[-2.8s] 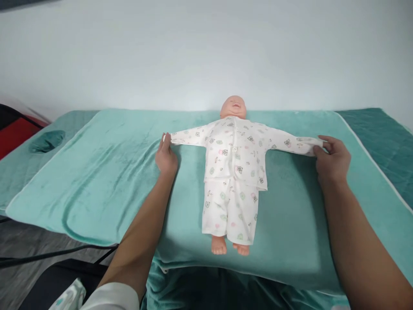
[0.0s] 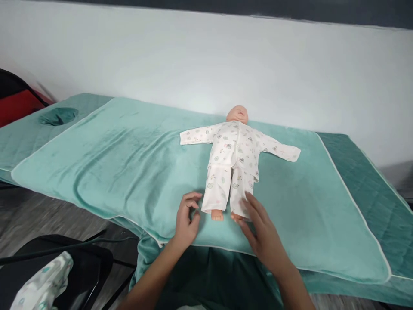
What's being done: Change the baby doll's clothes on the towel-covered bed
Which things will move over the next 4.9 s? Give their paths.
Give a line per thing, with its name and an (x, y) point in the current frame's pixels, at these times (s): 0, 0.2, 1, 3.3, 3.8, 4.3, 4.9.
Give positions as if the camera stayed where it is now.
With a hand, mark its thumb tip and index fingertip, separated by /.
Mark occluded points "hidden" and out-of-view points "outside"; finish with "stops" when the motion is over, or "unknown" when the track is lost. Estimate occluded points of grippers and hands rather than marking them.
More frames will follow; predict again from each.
teal-print baby romper: (44, 285) (44, 285) (44, 285) (179, 209) (237, 200) (305, 199) (310, 194)
left hand: (196, 210)/(198, 209) (197, 195)/(199, 193) (197, 196)/(203, 198) (178, 228)/(190, 217) (245, 221)/(238, 199) (211, 191)/(211, 186) (226, 131)/(233, 127)
right hand: (242, 220)/(241, 202) (241, 215)/(235, 203) (241, 217)/(238, 219) (235, 278)/(240, 193) (239, 209)/(244, 189) (317, 193)/(317, 187) (250, 145)/(251, 136)

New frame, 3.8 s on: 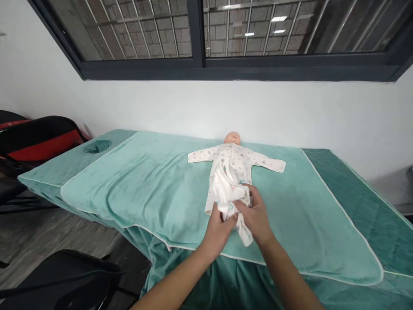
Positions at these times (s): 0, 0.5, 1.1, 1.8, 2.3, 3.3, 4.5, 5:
teal-print baby romper: (230, 196) (292, 199) (290, 187) stops
left hand: (235, 207)/(230, 194) (211, 189)/(211, 187) (222, 148)/(227, 145) (228, 143)/(232, 142) (227, 143)/(233, 141) (227, 144)/(234, 143) (229, 148)/(233, 147) (230, 151)/(235, 150)
right hand: (229, 197)/(234, 185) (298, 191)/(301, 189) (240, 157)/(241, 151) (234, 144)/(232, 143) (234, 144)/(233, 143) (234, 145)/(231, 142) (236, 150)/(231, 149) (237, 150)/(237, 145)

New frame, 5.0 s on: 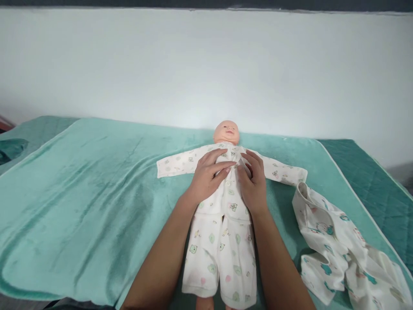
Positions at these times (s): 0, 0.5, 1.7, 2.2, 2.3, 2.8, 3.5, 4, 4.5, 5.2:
pastel-print baby shirt: (228, 182) (226, 181) (226, 182) (225, 181) (225, 181) (225, 181) (219, 181) (196, 176) (195, 173) (192, 192)
left hand: (227, 168)/(236, 164) (227, 173)/(235, 170) (227, 182)/(226, 185) (228, 183)/(227, 186) (226, 182)/(226, 185) (226, 183)/(228, 185) (224, 180)/(220, 180) (196, 155)/(196, 153) (192, 154)/(194, 155) (197, 161)/(207, 148)
right hand: (241, 167)/(239, 157) (236, 169)/(233, 165) (238, 170)/(233, 181) (234, 172)/(230, 180) (234, 173)/(230, 181) (234, 173)/(230, 182) (260, 165)/(264, 170) (251, 165)/(251, 154) (253, 155)/(247, 150) (244, 164)/(239, 148)

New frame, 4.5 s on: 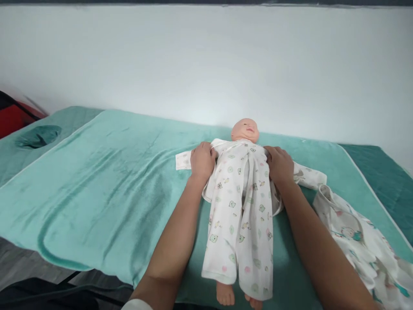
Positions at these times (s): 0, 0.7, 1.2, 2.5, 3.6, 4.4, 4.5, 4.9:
baby doll: (243, 185) (243, 185) (243, 185) (259, 183) (244, 185) (236, 175) stops
pastel-print baby shirt: (212, 168) (209, 184) (206, 180) (214, 180) (207, 183) (282, 185) stops
left hand: (211, 149)/(212, 150) (215, 156)/(226, 144) (211, 157)/(219, 144) (199, 154)/(205, 146) (199, 152)/(203, 149) (274, 164)/(277, 162) (275, 163)/(275, 161) (269, 163)/(271, 158)
right hand: (271, 154)/(265, 149) (262, 162)/(258, 146) (271, 160)/(262, 146) (231, 150)/(233, 147) (268, 160)/(265, 150) (282, 160)/(279, 158) (283, 160)/(279, 158) (288, 159)/(283, 159)

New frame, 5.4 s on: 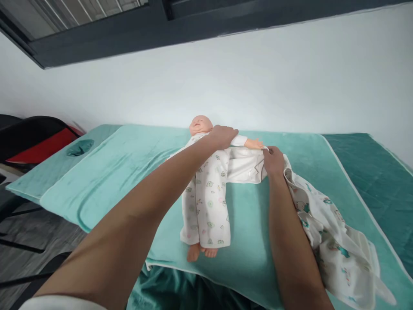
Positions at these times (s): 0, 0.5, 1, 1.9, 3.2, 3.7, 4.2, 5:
baby doll: (204, 168) (214, 167) (211, 168) (211, 168) (211, 168) (211, 168) (214, 154) (219, 158)
pastel-print baby pants: (206, 200) (206, 200) (209, 196) (207, 201) (210, 207) (210, 209) (208, 193) (207, 202)
left hand: (227, 143)/(234, 139) (245, 147)/(250, 142) (207, 146)/(209, 141) (208, 153)/(209, 153) (199, 176)/(195, 178) (196, 177)/(195, 176) (199, 161)/(198, 162) (197, 180)/(193, 186)
right hand: (266, 150)/(264, 149) (267, 149)/(267, 136) (230, 152)/(232, 144) (213, 153)/(220, 149) (227, 170)/(233, 176) (223, 186)/(230, 186) (223, 178)/(229, 172) (223, 183)/(231, 190)

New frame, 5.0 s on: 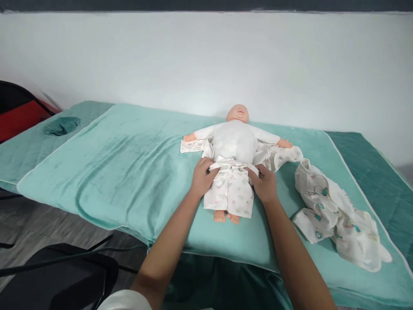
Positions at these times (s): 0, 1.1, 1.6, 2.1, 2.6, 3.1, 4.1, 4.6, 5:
pastel-print baby pants: (230, 188) (231, 189) (230, 192) (230, 198) (233, 232) (229, 291) (204, 188) (191, 182) (184, 171)
left hand: (219, 166)/(215, 172) (218, 170)/(215, 177) (221, 179)/(217, 178) (219, 195)/(215, 198) (227, 232)/(217, 230) (225, 265)/(208, 239) (222, 181)/(215, 158) (196, 165)/(191, 158) (226, 155)/(226, 157)
right hand: (247, 169)/(252, 177) (247, 171)/(252, 176) (247, 189)/(251, 195) (232, 224)/(245, 198) (244, 236)/(248, 215) (255, 284)/(268, 259) unknown

